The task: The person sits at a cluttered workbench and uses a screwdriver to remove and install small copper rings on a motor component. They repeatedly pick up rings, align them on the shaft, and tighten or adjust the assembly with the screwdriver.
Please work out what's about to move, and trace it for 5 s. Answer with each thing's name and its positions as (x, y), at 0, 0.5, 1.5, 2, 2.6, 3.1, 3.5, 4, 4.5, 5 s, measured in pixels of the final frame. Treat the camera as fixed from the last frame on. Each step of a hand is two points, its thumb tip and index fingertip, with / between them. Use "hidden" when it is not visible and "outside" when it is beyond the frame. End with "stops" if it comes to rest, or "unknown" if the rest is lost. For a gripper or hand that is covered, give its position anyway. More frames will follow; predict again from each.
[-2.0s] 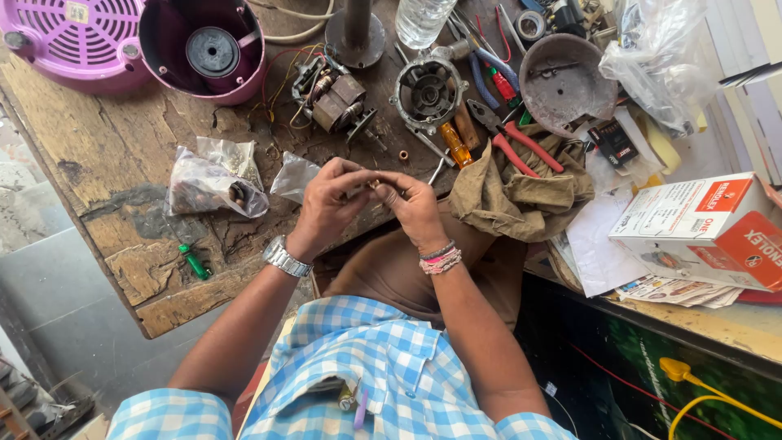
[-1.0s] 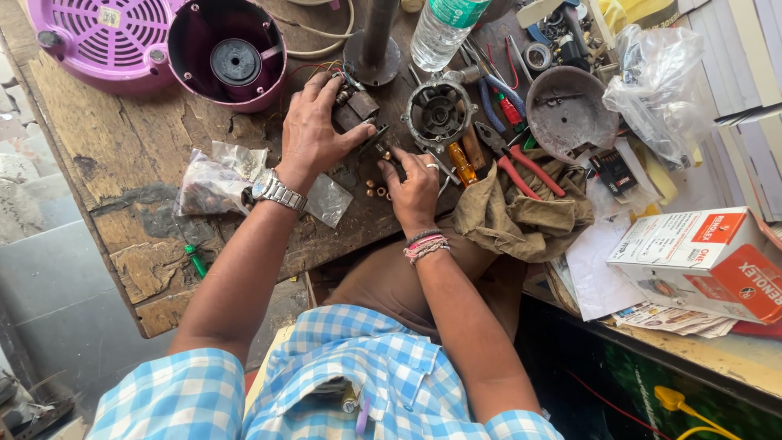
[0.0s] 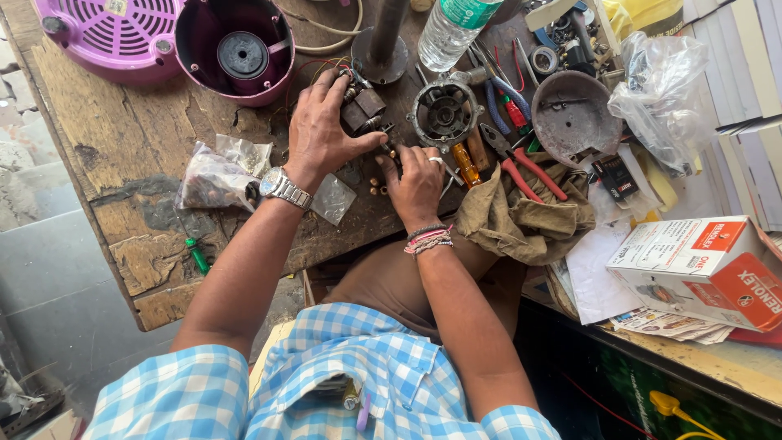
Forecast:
small copper ring: (392, 153) (402, 156) (422, 164) (417, 165) (414, 171) stops
small copper ring: (384, 189) (384, 189) (384, 189) (384, 189) (384, 189) (407, 174) (399, 166) (391, 154) (392, 154) (411, 178)
right hand: (378, 158)/(401, 149) (384, 150)/(400, 162) (416, 170)/(424, 153) (417, 172)/(421, 161) (383, 201)/(397, 182) (403, 182)/(412, 170) (398, 173)/(406, 161) (383, 167)/(400, 152) (382, 157)/(400, 152) (404, 183)/(416, 171)

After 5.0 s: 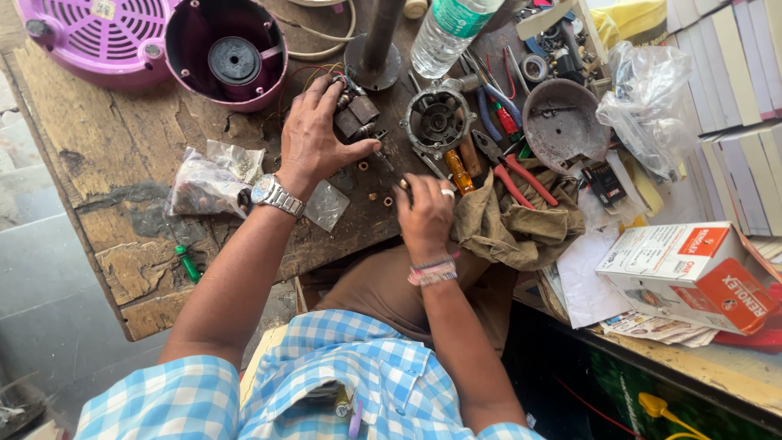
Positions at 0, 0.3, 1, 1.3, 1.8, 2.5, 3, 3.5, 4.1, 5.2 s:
small copper ring: (363, 165) (363, 165) (360, 174) (358, 182) (393, 170) (394, 170) (393, 172) (392, 174) (393, 170) (380, 158)
right hand: (396, 188)/(408, 176) (397, 204)/(406, 186) (362, 178)/(371, 179) (357, 188)/(366, 182) (392, 179)/(400, 163) (393, 181)/(400, 165) (379, 206)/(378, 183) (384, 179)/(397, 178) (390, 174)/(401, 161) (380, 164)/(389, 152)

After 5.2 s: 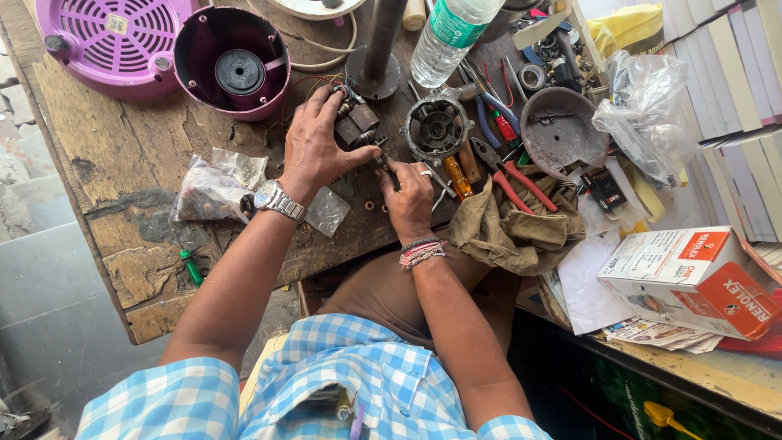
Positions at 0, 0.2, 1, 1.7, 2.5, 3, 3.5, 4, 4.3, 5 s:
khaki cloth rag: (516, 226) (516, 226) (516, 226) (516, 226) (526, 231) (519, 221) (528, 223) (540, 225) (525, 223) (565, 233)
small copper ring: (381, 165) (382, 163) (382, 166) (381, 179) (379, 196) stops
left hand: (375, 155)/(337, 89) (375, 154)/(337, 90) (375, 152)/(338, 91) (375, 154)/(336, 91) (360, 153)/(326, 92) (363, 155)/(328, 93) (362, 154)/(330, 92) (356, 154)/(321, 91) stops
right hand: (381, 171)/(390, 159) (380, 169)/(390, 162) (377, 171)/(394, 170) (398, 189)/(408, 179) (430, 192)/(436, 184) (475, 245)/(473, 228) (561, 251)/(562, 234) (464, 231)/(472, 226) (495, 231)/(545, 207) (557, 261)/(551, 249)

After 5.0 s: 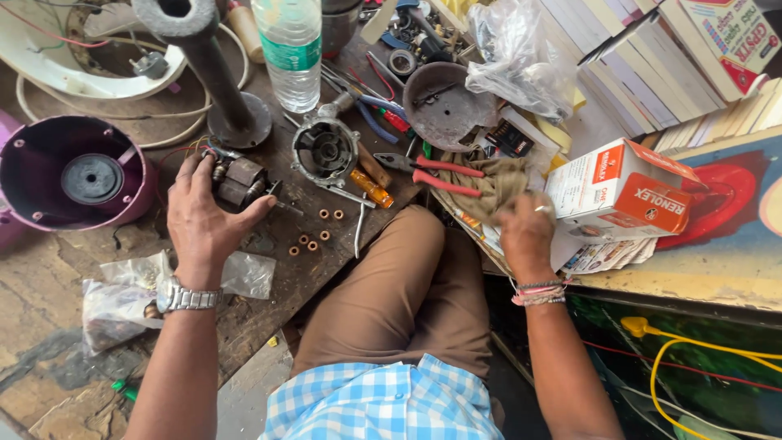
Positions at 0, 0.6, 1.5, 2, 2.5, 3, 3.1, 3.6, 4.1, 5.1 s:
round grey-purple bowl-shaped cover: (450, 105) (450, 105) (450, 105) (450, 105) (450, 105) (448, 105) (451, 104) (513, 153) (453, 109) (453, 109)
round cast-metal motor end housing: (325, 149) (325, 149) (325, 149) (325, 149) (325, 149) (325, 149) (325, 149) (325, 149) (325, 149) (374, 117)
left hand: (270, 201)/(206, 155) (211, 206)/(147, 157) (259, 276)/(250, 272) (276, 240)/(207, 206) (252, 200)/(179, 165) (251, 199)/(180, 168) (252, 198)/(180, 167) (252, 199)/(182, 168) (260, 197)/(190, 165) (259, 197)/(190, 166)
right hand: (505, 220)/(495, 212) (328, 284)/(316, 272) (329, 274)/(318, 267) (322, 279)/(312, 269) (325, 273)/(315, 263) (442, 132)/(417, 141) (443, 131)/(423, 135) (510, 198)/(497, 199) (406, 158)/(399, 160) (412, 137)/(409, 130)

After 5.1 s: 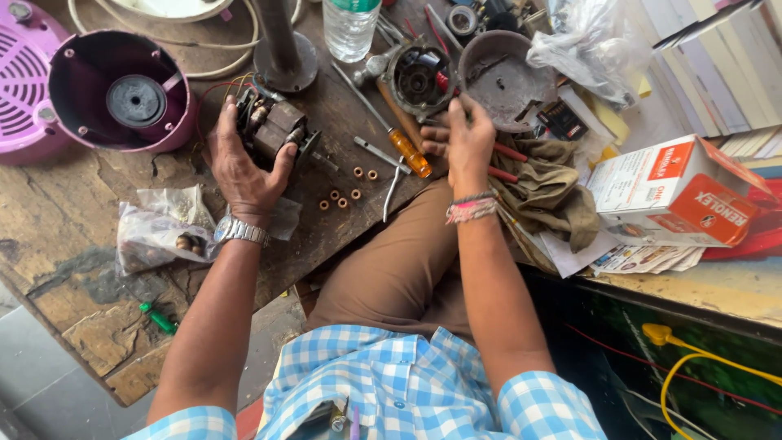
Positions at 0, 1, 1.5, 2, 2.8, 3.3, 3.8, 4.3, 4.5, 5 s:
left hand: (292, 146)/(230, 104) (196, 144)/(134, 121) (157, 172)/(146, 171) (282, 191)/(271, 179) (297, 155)/(217, 106) (303, 157)/(232, 114) (288, 161)/(220, 116) stops
right hand: (456, 105)/(453, 99) (425, 157)/(426, 148) (425, 156)/(427, 147) (390, 173)/(395, 157) (394, 166)/(404, 162) (377, 148)/(382, 127) (373, 175)/(376, 160) (374, 175)/(377, 159) (375, 175)/(377, 159) (374, 175)/(384, 150)

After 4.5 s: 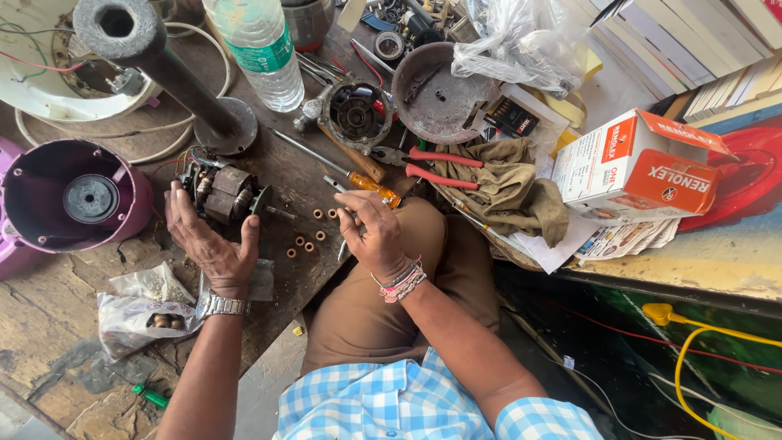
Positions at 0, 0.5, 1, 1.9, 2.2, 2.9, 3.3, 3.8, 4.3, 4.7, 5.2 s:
small electric motor with shaft: (226, 193) (226, 193) (224, 193) (227, 192) (225, 193) (228, 204) (234, 212) (232, 202) (224, 196) stops
dark strip of emery paper: hidden hidden hidden hidden hidden hidden outside outside (327, 177) (282, 232) (315, 224)
left hand: (255, 215)/(180, 190) (255, 215)/(179, 190) (254, 215)/(177, 189) (260, 213)/(184, 189) (258, 218)/(184, 191) (238, 228)/(181, 197) (204, 226)/(182, 199) (263, 230)/(188, 203) (283, 231)/(252, 215) (273, 233)/(284, 228) (302, 227)/(298, 223)
right hand: (341, 211)/(338, 196) (340, 212)/(342, 187) (332, 215)/(351, 174) (333, 215)/(339, 186) (332, 213)/(334, 184) outside outside outside (347, 195)/(344, 193) (301, 241)/(303, 221) (323, 217)/(324, 210)

